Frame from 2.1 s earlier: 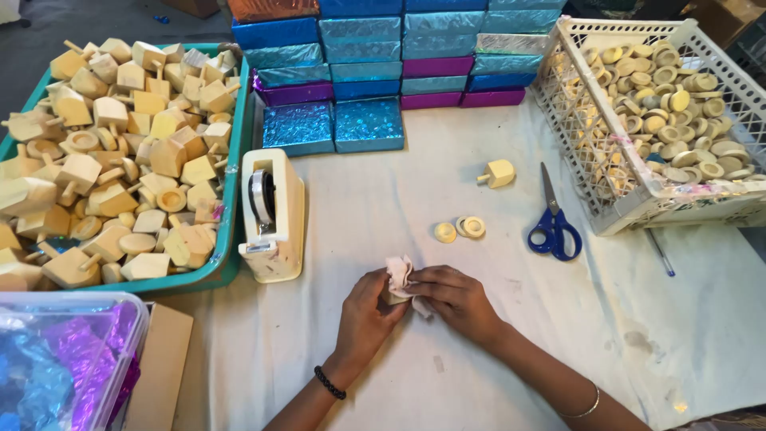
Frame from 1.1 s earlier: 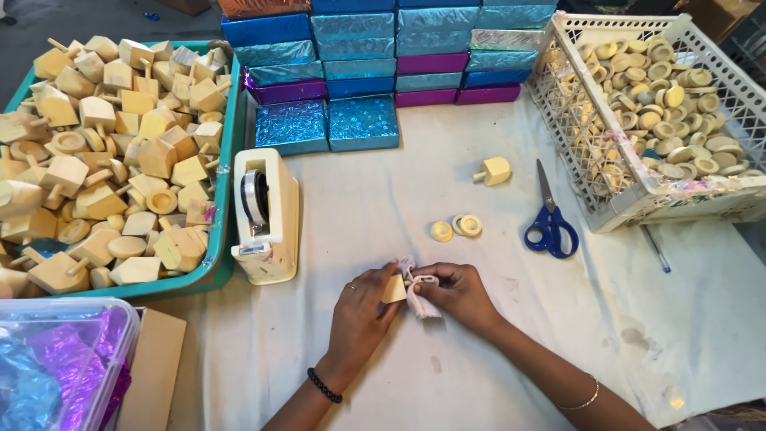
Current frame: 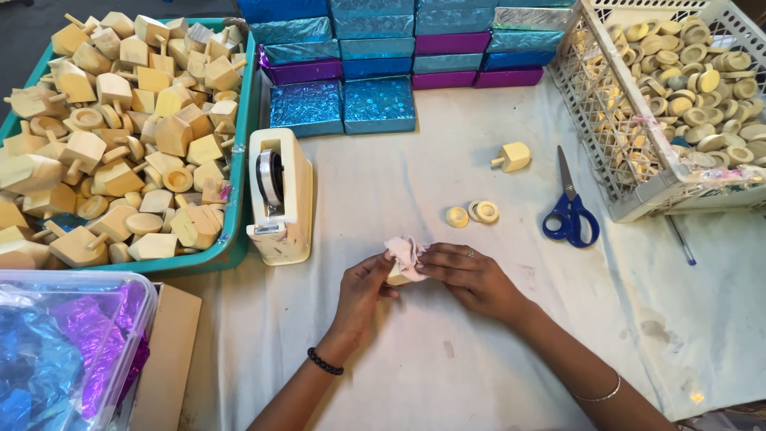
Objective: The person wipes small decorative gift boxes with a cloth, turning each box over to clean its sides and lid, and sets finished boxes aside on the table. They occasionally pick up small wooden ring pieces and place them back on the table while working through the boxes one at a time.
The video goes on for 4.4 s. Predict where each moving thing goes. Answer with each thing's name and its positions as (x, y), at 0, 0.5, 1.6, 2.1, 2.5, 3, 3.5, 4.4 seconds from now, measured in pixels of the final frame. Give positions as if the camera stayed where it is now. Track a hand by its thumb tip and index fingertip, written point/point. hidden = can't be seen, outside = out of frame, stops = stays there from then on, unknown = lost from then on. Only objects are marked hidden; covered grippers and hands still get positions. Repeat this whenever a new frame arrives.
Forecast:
pale pink wiping cloth: (405, 256) (442, 281) (407, 259) (412, 265) (416, 269) (422, 271) (427, 268) hidden
wooden spinning top: (397, 274) (419, 277) (395, 264) (429, 255) (520, 162) (528, 145) stops
left hand: (388, 255)/(405, 257) (411, 286)/(424, 263) (407, 287)/(387, 232) (423, 269)/(427, 236) (516, 173)/(525, 142) (528, 159)/(531, 133) (519, 166)/(537, 136) (510, 145)/(537, 153)
right hand: (444, 278)/(421, 266) (437, 270)/(433, 263) (433, 274)/(415, 259) (420, 279)/(411, 267) (435, 275)/(416, 264) (432, 279)/(419, 266) (435, 277)/(422, 266) (437, 274)/(427, 264)

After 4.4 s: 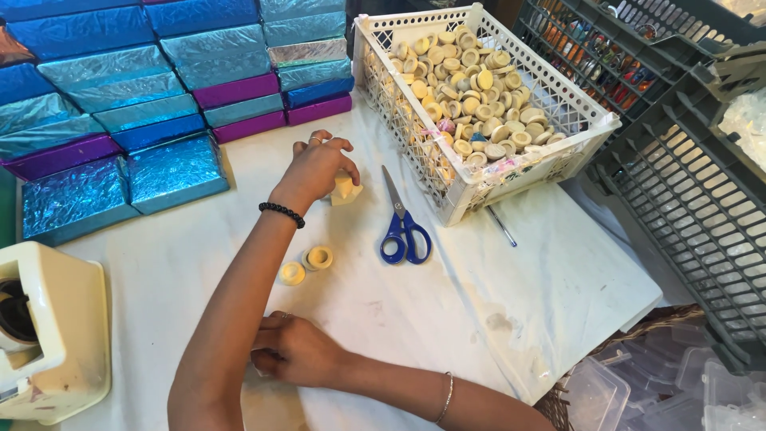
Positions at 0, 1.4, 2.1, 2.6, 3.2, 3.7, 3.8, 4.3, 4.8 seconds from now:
pale pink wiping cloth: hidden hidden (237, 335) (230, 353) (276, 359) (240, 332) (275, 356) (239, 339) (232, 345)
small wooden ring: (320, 257) (321, 249) (220, 356) (235, 358) (251, 346) (240, 350) (244, 347) (239, 355) (240, 355)
left hand: (326, 183)/(355, 184) (321, 264)/(319, 245) (245, 364)/(220, 334) (242, 371)/(225, 329) (241, 374)/(233, 350) (242, 370)/(243, 349) (240, 374)/(239, 350) (240, 372)/(239, 352) (244, 369)/(240, 347)
right hand: (263, 361)/(246, 355) (265, 358)/(257, 352) (259, 334)/(243, 327) (245, 367)/(233, 344) (267, 343)/(265, 333) (254, 350)/(247, 328) (263, 341)/(262, 327) (256, 355)/(244, 334) (251, 360)/(236, 342)

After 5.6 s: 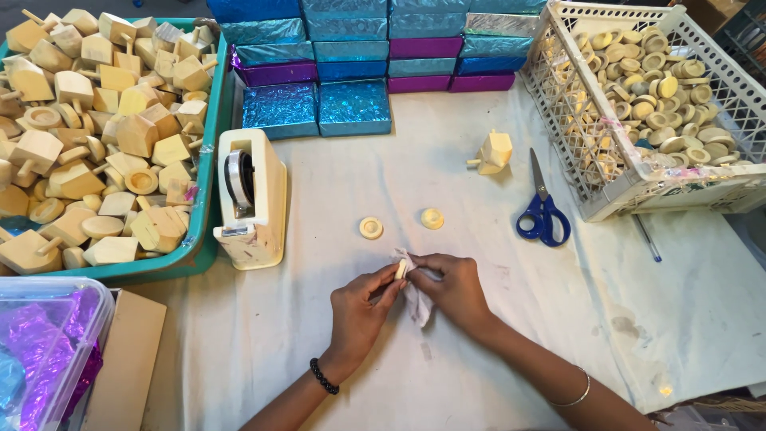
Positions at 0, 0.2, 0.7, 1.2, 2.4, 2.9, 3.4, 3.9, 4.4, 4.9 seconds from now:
pale pink wiping cloth: (418, 299) (428, 301) (423, 303) (416, 284) (460, 229) (476, 230) (395, 260) (407, 269) (410, 261) (418, 280)
small wooden ring: (401, 268) (407, 268) (405, 267) (403, 269) (453, 223) (468, 204) stops
small wooden ring: (371, 227) (371, 227) (371, 227) (371, 227) (370, 229) (373, 256) (390, 274) (398, 280) (398, 282) (407, 269)
left hand: (399, 283)/(396, 262) (403, 283)/(398, 263) (399, 282)/(397, 262) (402, 284)/(397, 264) (389, 282)/(378, 243) (385, 277)/(371, 241) (398, 285)/(389, 256) (399, 289)/(394, 263) (403, 290)/(384, 264) (402, 286)/(397, 273)
right hand: (414, 273)/(415, 260) (414, 268)/(406, 271) (415, 271)/(406, 271) (413, 276)/(409, 250) (474, 227)/(460, 210) (487, 240)/(468, 214) (412, 281)/(403, 261) (413, 281)/(410, 256) (412, 293)/(402, 266) (418, 274)/(415, 253)

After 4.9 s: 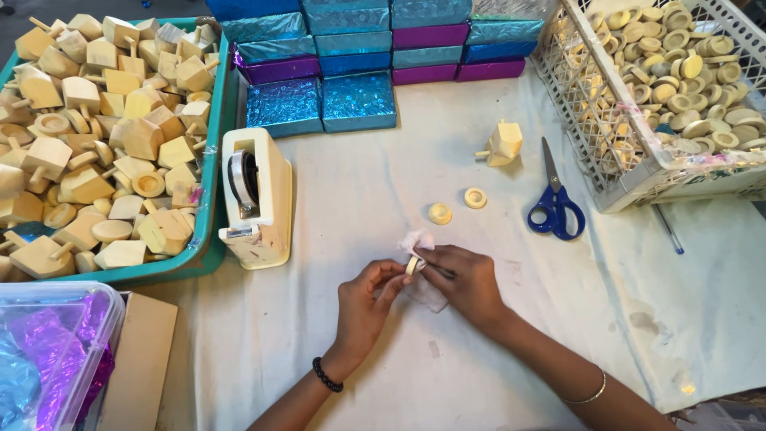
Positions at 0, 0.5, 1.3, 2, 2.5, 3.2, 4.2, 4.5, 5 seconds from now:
pale pink wiping cloth: (424, 275) (432, 305) (433, 300) (468, 256) (478, 207) (436, 236) (409, 281) (409, 259) (412, 257)
small wooden ring: (412, 265) (419, 266) (418, 263) (454, 225) (475, 221) (503, 215) stops
small yellowish wooden ring: (439, 213) (439, 213) (439, 213) (439, 213) (439, 213) hidden (404, 263) (403, 270) (404, 270)
left hand: (407, 282)/(402, 269) (410, 285)/(406, 272) (411, 283)/(407, 268) (424, 292)/(423, 269) (419, 291)/(425, 277) (409, 277)/(405, 249) (397, 269)/(406, 256) (399, 268)/(408, 257) (406, 276)/(406, 261)
right hand: (423, 269)/(420, 248) (426, 265)/(418, 260) (427, 266)/(419, 262) (465, 229)/(461, 219) (490, 218)/(475, 201) (446, 252)/(434, 240) (430, 290)/(409, 287) (419, 285)/(401, 256) (417, 273)/(412, 259)

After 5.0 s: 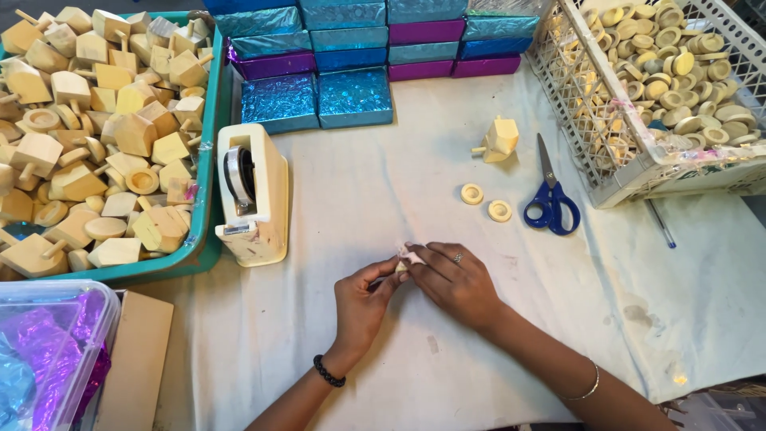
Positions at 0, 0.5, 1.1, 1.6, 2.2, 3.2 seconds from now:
pale pink wiping cloth: (409, 256) (419, 272) (403, 299) (414, 290) hidden (366, 296)
small yellowish wooden ring: (401, 268) (404, 261) (379, 244) (462, 224) (469, 224) (469, 224)
left hand: (403, 275)/(403, 260) (406, 274)/(403, 253) (380, 258)/(376, 238) (474, 226)/(481, 208) (475, 218)/(484, 198) outside
right hand: (415, 272)/(409, 258) (416, 269)/(415, 251) (392, 291)/(390, 279) (398, 297)/(406, 291) (398, 306)/(405, 302) (367, 316)/(358, 304)

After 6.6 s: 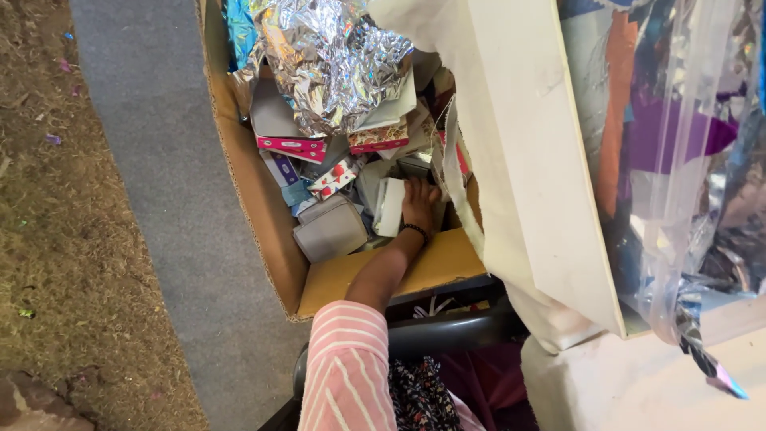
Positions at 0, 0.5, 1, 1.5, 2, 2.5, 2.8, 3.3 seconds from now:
cream patterned box lid: (390, 206) (367, 199) (352, 226) (482, 313) outside outside outside outside
small cream box base: (390, 208) (369, 202) (359, 234) (528, 376) hidden outside outside outside
left hand: (431, 208)/(433, 182) (403, 176)/(398, 159) (390, 232)/(384, 183) (403, 287)/(432, 253) outside outside outside outside

